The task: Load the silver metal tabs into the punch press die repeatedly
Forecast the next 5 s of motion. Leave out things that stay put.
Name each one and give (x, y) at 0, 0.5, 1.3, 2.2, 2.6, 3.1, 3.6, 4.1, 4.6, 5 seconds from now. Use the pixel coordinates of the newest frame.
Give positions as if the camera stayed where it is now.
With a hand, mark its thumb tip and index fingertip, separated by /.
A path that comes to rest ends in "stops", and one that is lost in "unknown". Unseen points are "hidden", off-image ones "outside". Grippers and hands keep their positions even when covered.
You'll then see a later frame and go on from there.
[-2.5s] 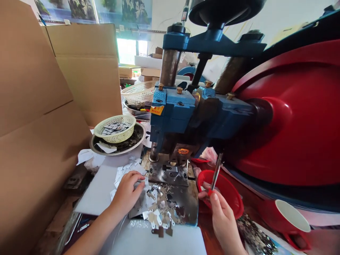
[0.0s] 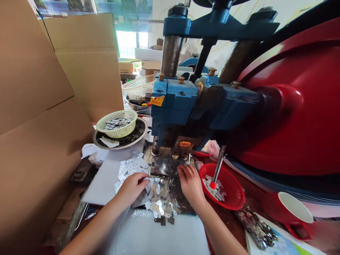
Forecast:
rectangular silver plate: (148, 178) (153, 180) (165, 180) (168, 182) (168, 179) (170, 172) (171, 167) (172, 162) stops
left hand: (147, 180)/(150, 177) (148, 174)/(148, 169) (162, 182)/(164, 174) (166, 175)/(165, 169) (166, 177)/(167, 173) (168, 159)/(170, 158) (163, 158)/(166, 153) (161, 184)/(165, 183) (164, 190)/(165, 187) (160, 178)/(160, 180)
right hand: (179, 169)/(176, 170) (176, 161)/(174, 163) (174, 186)/(171, 185) (175, 191)/(170, 187) (177, 183)/(173, 181) (177, 159)/(176, 159) (181, 160)/(179, 159) (191, 187)/(189, 187) (192, 179)/(188, 177) (188, 173)/(186, 174)

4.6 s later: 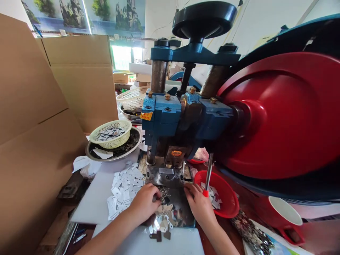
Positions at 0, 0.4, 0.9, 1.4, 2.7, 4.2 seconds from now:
small silver metal tab: hidden hidden (154, 191) (158, 187) (165, 168) hidden
left hand: (159, 202)/(161, 198) (154, 189)/(155, 191) (152, 187)/(151, 180) (161, 197)/(160, 181) (163, 168)/(164, 166) (138, 198)/(139, 198)
right hand: (186, 188)/(183, 186) (183, 182)/(180, 182) (169, 173)/(166, 170) (165, 188)/(161, 185) (176, 176)/(167, 169) (203, 180)/(204, 180)

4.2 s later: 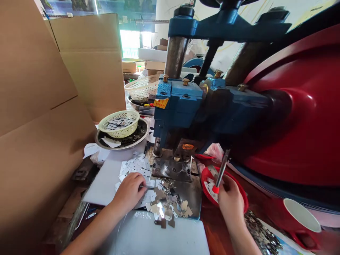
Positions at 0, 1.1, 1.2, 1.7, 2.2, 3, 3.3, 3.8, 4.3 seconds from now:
rectangular silver plate: (148, 187) (161, 180) (162, 180) (166, 186) (174, 164) stops
left hand: (144, 187)/(145, 186) (156, 181)/(158, 174) (157, 181)/(158, 173) (157, 190)/(160, 174) (171, 166)/(174, 164) (171, 162)/(176, 156) (163, 180)/(165, 180) (161, 195)/(162, 192) (159, 192)/(165, 189)
right hand: (212, 176)/(213, 175) (176, 168)/(174, 164) (177, 171)/(175, 165) (175, 187)/(171, 188) (178, 166)/(177, 166) (179, 161)/(178, 160) (182, 179)/(179, 178) (193, 189)/(189, 187) (188, 181)/(185, 178)

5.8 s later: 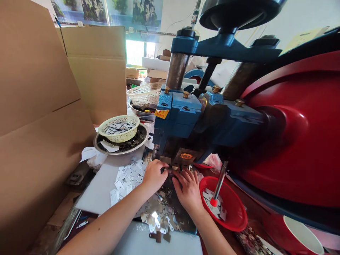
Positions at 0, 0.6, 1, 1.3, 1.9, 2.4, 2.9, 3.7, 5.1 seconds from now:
rectangular silver plate: hidden hidden hidden hidden hidden hidden (136, 168) (155, 187) (159, 193)
left hand: (166, 170)/(168, 166) (154, 169)/(157, 163) (140, 197)/(144, 190) (133, 206)/(138, 200) (145, 176)/(150, 166) (139, 170)/(143, 167) (133, 171)/(139, 166) (152, 189)/(156, 184) (155, 203)/(162, 189)
right hand: (174, 178)/(173, 172) (211, 195)/(197, 188) (214, 198)/(199, 191) (179, 174)/(179, 172) (219, 202)/(220, 196) (182, 206)/(180, 201) (181, 201)/(176, 198) (176, 175)/(174, 176) (168, 194)/(165, 185)

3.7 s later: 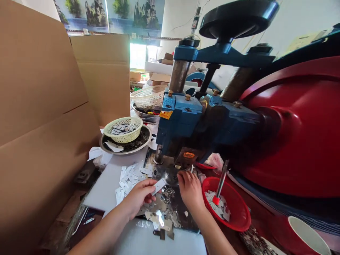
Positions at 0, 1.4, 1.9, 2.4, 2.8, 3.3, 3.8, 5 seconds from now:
rectangular silver plate: (158, 186) (163, 192) (168, 189) (171, 182) (172, 177) (174, 172) stops
left hand: (156, 188)/(159, 184) (159, 200)/(165, 188) (166, 191)/(168, 187) (171, 170)/(174, 164) (167, 170)/(170, 165) (164, 197)/(164, 193) (161, 198)/(162, 197) (168, 168)/(169, 168)
right hand: (179, 175)/(177, 176) (171, 192)/(168, 184) (177, 193)/(174, 191) (180, 170)/(179, 171) (185, 175)/(183, 173) (191, 192)/(187, 190) (187, 190)/(186, 189) (175, 178)/(174, 172)

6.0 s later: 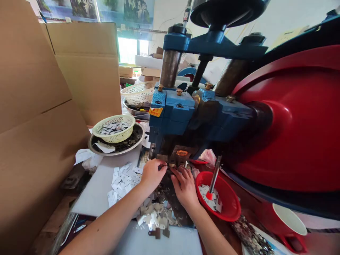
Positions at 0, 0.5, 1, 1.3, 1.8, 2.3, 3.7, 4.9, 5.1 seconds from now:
rectangular silver plate: hidden hidden hidden hidden hidden (150, 192) (166, 174) (168, 169) (168, 169)
left hand: (166, 166)/(167, 165) (163, 166)/(164, 164) (148, 171)/(150, 169) (138, 183)/(141, 180) (150, 196)/(152, 196) (152, 196)/(151, 190) (162, 173)/(162, 172) (158, 196)/(160, 194) (159, 199)/(160, 197)
right hand: (173, 176)/(171, 169) (169, 176)/(168, 169) (217, 197)/(203, 189) (211, 195)/(203, 186) (174, 167)/(175, 169) (192, 195)/(190, 192) (173, 175)/(171, 174) (185, 186)/(182, 184) (185, 187)/(181, 184)

